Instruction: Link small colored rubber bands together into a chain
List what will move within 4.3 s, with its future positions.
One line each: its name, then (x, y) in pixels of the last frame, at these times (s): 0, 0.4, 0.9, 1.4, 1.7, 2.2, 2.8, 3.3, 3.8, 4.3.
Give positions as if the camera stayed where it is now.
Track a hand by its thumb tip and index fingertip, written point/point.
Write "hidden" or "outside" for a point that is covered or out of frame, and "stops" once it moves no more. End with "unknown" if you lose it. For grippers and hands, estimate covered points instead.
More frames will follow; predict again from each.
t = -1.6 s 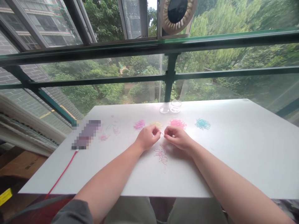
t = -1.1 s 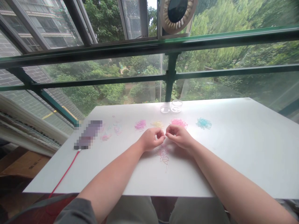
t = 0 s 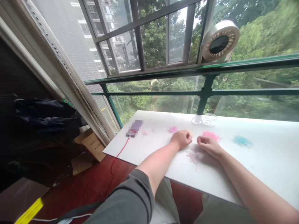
small purple rubber band: (194, 142) (194, 140) (192, 141) (193, 141) (194, 143) (194, 143) (192, 138) (194, 141) (177, 131) (172, 129)
left hand: (191, 138)/(190, 138) (191, 139)/(190, 139) (190, 140)/(189, 140) (189, 140)/(188, 140) (191, 144)/(190, 143) (192, 148)/(191, 146) (191, 139)/(188, 142) (191, 142)/(191, 142) (176, 133)/(178, 133) (171, 129)/(173, 128)
right hand: (197, 144)/(201, 145) (195, 141)/(197, 141) (196, 142)/(196, 142) (196, 141)/(197, 142) (197, 140)/(197, 141) (194, 140)/(195, 141) (194, 141)/(197, 142) stops

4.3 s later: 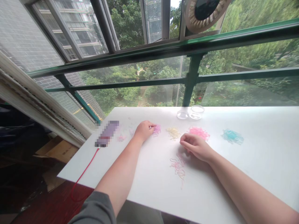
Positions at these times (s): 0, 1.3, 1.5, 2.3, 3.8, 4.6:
small purple rubber band: hidden hidden (182, 153) (181, 143) stops
left hand: (154, 128)/(156, 126) (163, 130)/(164, 127) (170, 134)/(171, 131) (179, 147)/(179, 143) (180, 144)/(179, 144) (181, 148)/(179, 150)
right hand: (180, 143)/(184, 146) (185, 155)/(183, 155) (187, 155)/(184, 155) (184, 142)/(185, 146) (184, 143)/(187, 147) (185, 142)/(188, 143)

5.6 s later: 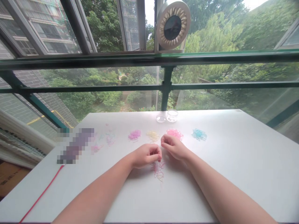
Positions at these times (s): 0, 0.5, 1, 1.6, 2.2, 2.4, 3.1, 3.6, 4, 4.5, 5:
small purple rubber band: (161, 152) (159, 147) (159, 145) (159, 145) (156, 142) (159, 147) (155, 142) (134, 133) (134, 133) (134, 131) hidden
left hand: (161, 158)/(160, 160) (158, 143)/(157, 145) (158, 147)/(157, 146) (157, 145)/(156, 145) (152, 139)/(152, 140) (156, 146)/(155, 147) (151, 138)/(151, 139) (133, 133)/(135, 133) (133, 132)/(134, 133) (133, 131)/(134, 131) (140, 136)/(137, 125)
right hand: (163, 146)/(164, 146) (161, 149)/(162, 149) (160, 145)/(163, 146) (161, 148)/(163, 149) (161, 147)/(164, 149) (161, 146)/(164, 147) (160, 148)/(164, 149) (162, 149)/(163, 151) stops

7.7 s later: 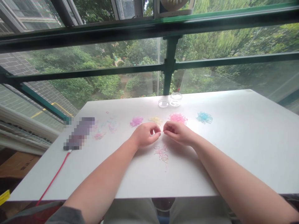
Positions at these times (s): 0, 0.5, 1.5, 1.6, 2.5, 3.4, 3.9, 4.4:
left hand: (159, 134)/(159, 134) (159, 134)/(160, 135) (160, 133)/(160, 134) (160, 133)/(161, 133) (156, 128)/(155, 129) (155, 126)/(154, 128) (159, 130)/(157, 131) (164, 142)/(165, 143)
right hand: (167, 133)/(166, 134) (166, 134)/(166, 134) (167, 132)/(167, 133) (167, 132)/(167, 133) (164, 139)/(165, 139) (164, 144)/(162, 146) (167, 129)/(166, 129) (169, 126)/(169, 127)

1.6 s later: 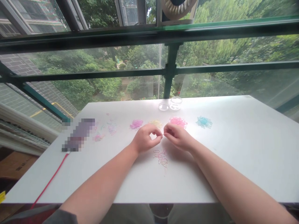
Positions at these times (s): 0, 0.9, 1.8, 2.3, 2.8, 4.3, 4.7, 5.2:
small pink rubber band: (163, 136) (159, 135) (157, 137) (162, 132) (167, 138) (162, 132) (158, 130) (161, 133)
left hand: (160, 136)/(161, 137) (156, 131)/(155, 132) (155, 129)/(154, 131) (159, 133)/(157, 134) (164, 146)/(165, 146) (156, 132)/(153, 133) (155, 129)/(153, 130) (160, 133)/(157, 133)
right hand: (167, 135)/(167, 136) (164, 142)/(165, 143) (163, 147)/(162, 150) (167, 132)/(166, 133) (169, 129)/(169, 130) (167, 133)/(169, 135) (168, 131)/(170, 133) (162, 135)/(163, 132)

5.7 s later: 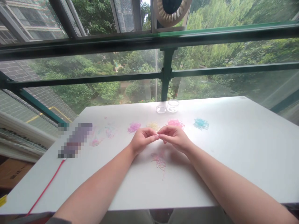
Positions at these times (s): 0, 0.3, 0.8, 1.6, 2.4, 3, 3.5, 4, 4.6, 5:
small pink rubber band: (158, 136) (159, 135) (181, 121) (176, 123) (176, 122) (178, 121) hidden hidden hidden hidden
right hand: (159, 137)/(159, 135) (160, 133)/(160, 134) (182, 120)/(182, 121) (177, 122)/(177, 122) (180, 122)/(176, 122) (182, 120)/(179, 120) (187, 120)/(180, 119) (184, 124)/(174, 121) (183, 125)/(174, 124) (184, 124)/(175, 116)

